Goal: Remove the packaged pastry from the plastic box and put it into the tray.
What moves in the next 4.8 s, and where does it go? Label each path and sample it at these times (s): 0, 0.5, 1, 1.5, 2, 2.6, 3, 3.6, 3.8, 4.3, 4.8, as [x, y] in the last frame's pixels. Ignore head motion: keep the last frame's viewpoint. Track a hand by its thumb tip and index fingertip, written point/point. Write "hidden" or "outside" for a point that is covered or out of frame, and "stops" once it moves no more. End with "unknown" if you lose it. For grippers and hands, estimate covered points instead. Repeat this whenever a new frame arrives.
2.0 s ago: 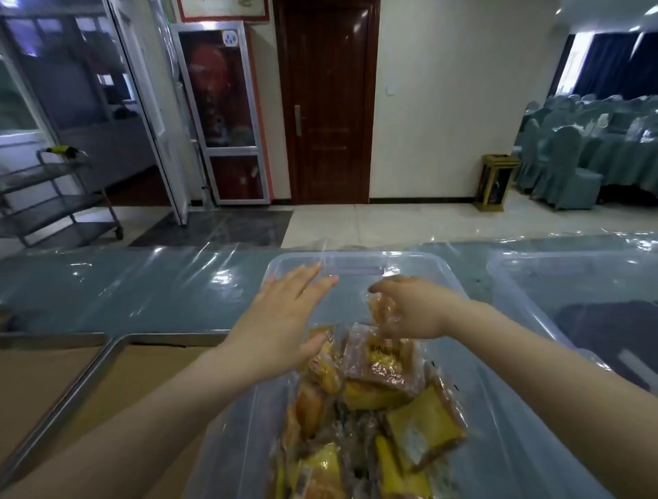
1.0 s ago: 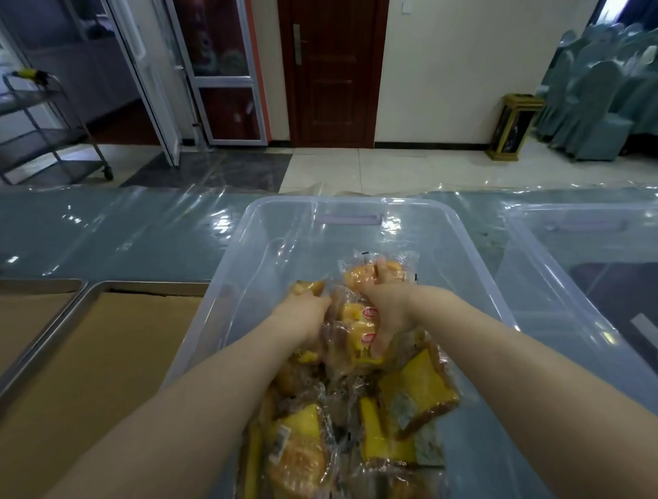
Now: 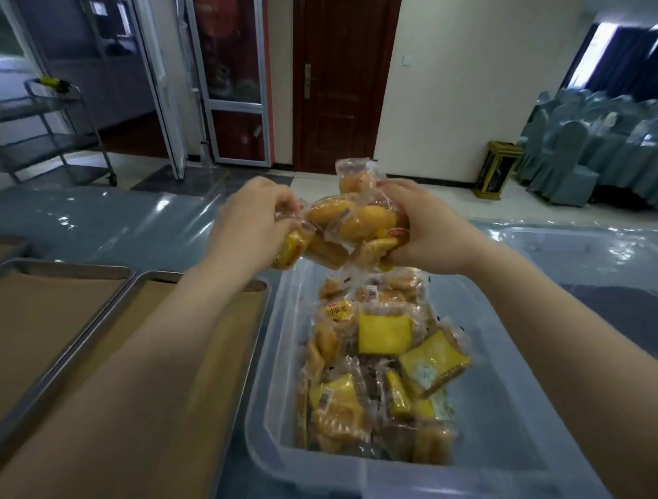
bunch of wrapped small buns: [344, 224] [67, 355] [93, 445] [113, 436] stops
handful of wrapped buns with barcode: [396, 283] [396, 283] [396, 283] [396, 283] [396, 283] [396, 283] [377, 289] [376, 315] [373, 322] [372, 325] [366, 324]
left hand: [303, 217]/[300, 214] [32, 359]/[15, 356] [77, 457]/[90, 400] [63, 439]/[53, 366] [191, 349]/[205, 293] [348, 366]/[343, 301] [341, 367]/[338, 307] [344, 377]/[334, 329] [352, 354]/[343, 318] [342, 362]/[343, 299] [339, 349]/[340, 326]
right hand: [373, 256]/[360, 193] [110, 387]/[98, 317] [103, 487]/[163, 386] [94, 432]/[151, 357] [279, 329]/[279, 297] [402, 338]/[391, 313] [379, 297]/[394, 273] [391, 339]/[373, 301] [393, 344]/[370, 305] [376, 350]/[369, 307] [380, 350]/[364, 310]

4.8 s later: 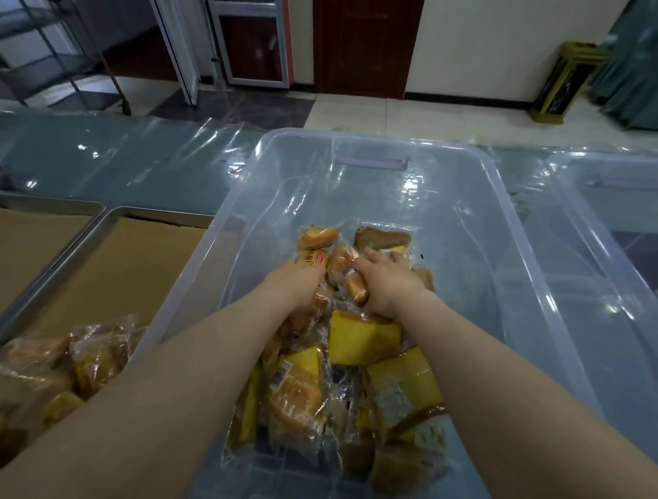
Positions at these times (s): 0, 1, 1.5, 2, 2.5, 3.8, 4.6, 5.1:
handful of wrapped golden buns: [314, 273] [268, 135] outside [29, 364] [84, 344] [59, 355] [102, 354] outside
handful of wrapped buns with barcode: [351, 276] [351, 211] outside [71, 347] [106, 354] [79, 370] [119, 363] [32, 313]
left hand: [313, 304]/[316, 278] [280, 139]/[234, 106] outside outside [61, 388]/[45, 326] [20, 400]/[5, 332] [58, 404]/[55, 353] outside
right hand: [362, 307]/[349, 259] [345, 225]/[348, 179] outside [29, 348]/[43, 320] [51, 390]/[117, 313] [45, 421]/[90, 324] [90, 397]/[102, 333] outside

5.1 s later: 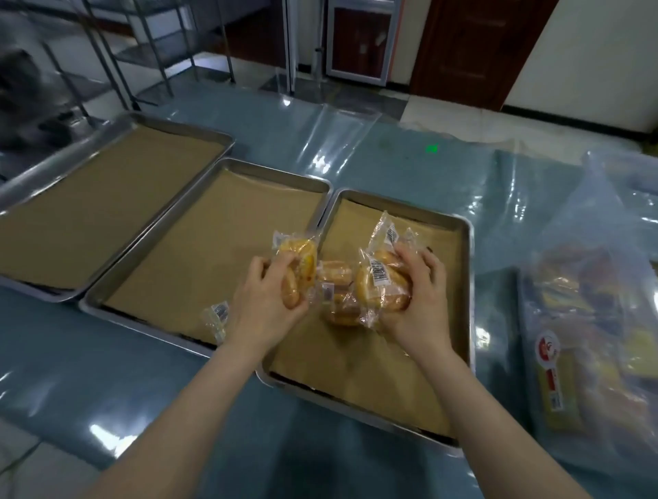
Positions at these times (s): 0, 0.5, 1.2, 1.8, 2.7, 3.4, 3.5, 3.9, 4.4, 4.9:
handful of wrapped golden buns: [293, 270] [105, 224] [81, 229] [64, 232] stops
handful of wrapped buns with barcode: [385, 280] [142, 220] [83, 246] [112, 239] stops
pair of wrapped orange buns: [337, 293] [337, 293] [337, 293] [337, 293] [337, 293] [349, 301] [349, 306] [346, 318] [224, 257] [44, 206]
wrapped buns with yellow labels: hidden [383, 299] [383, 299] [383, 299] [383, 299] [379, 297] [379, 298] [379, 317] [295, 273] [101, 216]
left hand: [307, 300]/[296, 258] [72, 239]/[39, 200] [40, 238]/[19, 195] [38, 232]/[33, 191] [252, 284]/[267, 263] [347, 320]/[345, 261] [348, 323]/[343, 268] [344, 334]/[343, 283] [226, 276]/[215, 225] [54, 225]/[35, 186]
right hand: [366, 310]/[389, 249] [119, 250]/[110, 187] [67, 261]/[71, 210] [77, 235]/[93, 209] [367, 311]/[368, 301] [371, 295]/[385, 272] [373, 300]/[382, 278] [371, 318]/[378, 309] [295, 270]/[305, 263] [99, 212]/[111, 205]

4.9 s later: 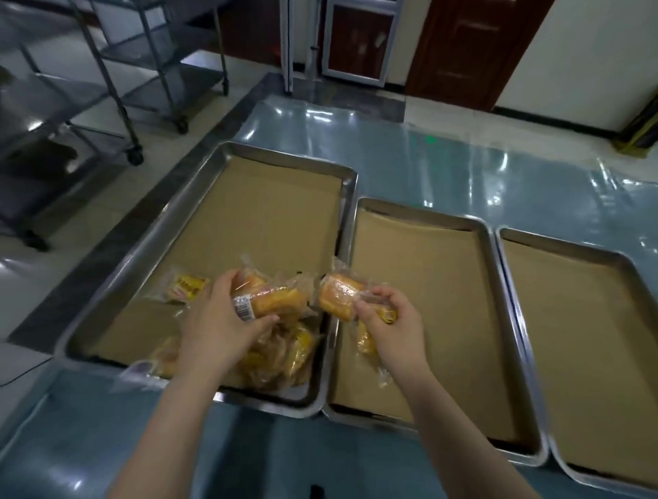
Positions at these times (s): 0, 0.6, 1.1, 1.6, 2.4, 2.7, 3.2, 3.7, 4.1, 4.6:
pair of wrapped orange buns: [269, 296] [227, 266] [227, 266] [227, 266] hidden hidden hidden hidden hidden hidden
wrapped buns with yellow labels: [358, 307] [275, 314] [278, 303] [278, 303] hidden hidden hidden hidden hidden hidden
left hand: [280, 317]/[238, 267] [229, 339]/[224, 283] [241, 330]/[222, 271] [298, 314]/[305, 267] outside outside outside outside outside outside
right hand: [356, 302]/[365, 291] [266, 338]/[287, 282] [242, 336]/[270, 270] [342, 326]/[341, 294] outside outside outside outside outside outside

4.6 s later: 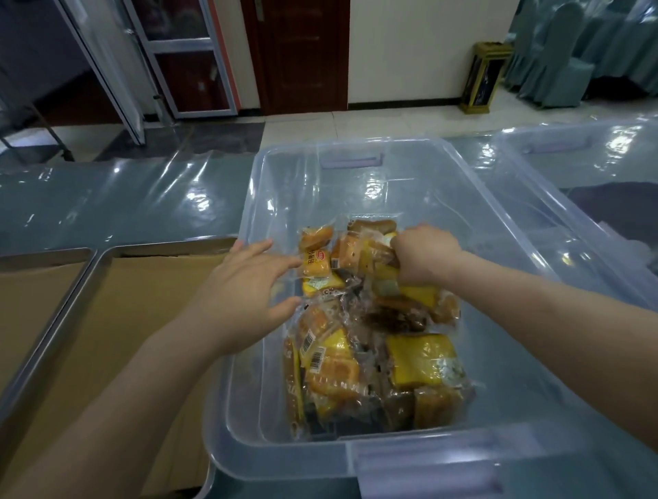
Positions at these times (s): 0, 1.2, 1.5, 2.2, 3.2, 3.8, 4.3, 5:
bunch of wrapped yellow toast slices: [406, 293] [424, 324] [418, 368] [375, 231] [369, 237] [401, 228] [399, 234] [433, 159]
pair of wrapped yellow toast slices: [293, 383] [293, 383] [293, 383] [293, 383] [293, 383] [293, 383] [303, 354] [361, 259]
left hand: [309, 289]/[314, 245] [328, 294]/[327, 293] [313, 277]/[318, 273] [299, 242]/[303, 228] [363, 214]/[350, 215] [312, 338]/[322, 320] [309, 321]/[316, 311] [370, 236]/[375, 234]
right hand: [406, 268]/[405, 264] [426, 324]/[416, 301] [414, 370]/[399, 338] [391, 227]/[385, 211] [363, 221]/[360, 208] [396, 226]/[413, 200] [390, 236]/[407, 205] [429, 165]/[454, 146]

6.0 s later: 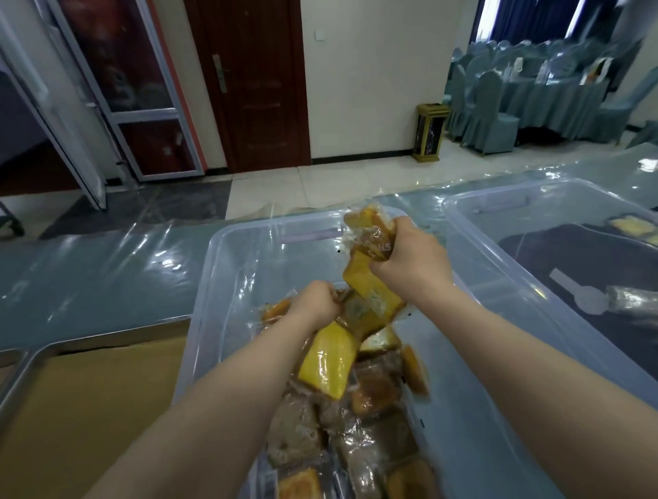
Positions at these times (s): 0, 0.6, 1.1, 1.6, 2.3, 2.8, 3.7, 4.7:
bunch of wrapped yellow toast slices: [372, 257] [1, 298] hidden outside outside outside hidden hidden
pair of wrapped yellow toast slices: [334, 350] [59, 400] outside outside outside hidden hidden hidden
single wrapped yellow toast slice: [378, 341] [378, 341] hidden hidden hidden hidden [358, 334] [299, 356]
left hand: [339, 305]/[336, 310] [129, 264]/[118, 273] outside outside outside outside [265, 358]/[235, 295] [253, 355]/[238, 300]
right hand: [377, 259]/[390, 242] [148, 240]/[187, 192] outside outside outside outside [352, 336]/[342, 321] [294, 331]/[296, 338]

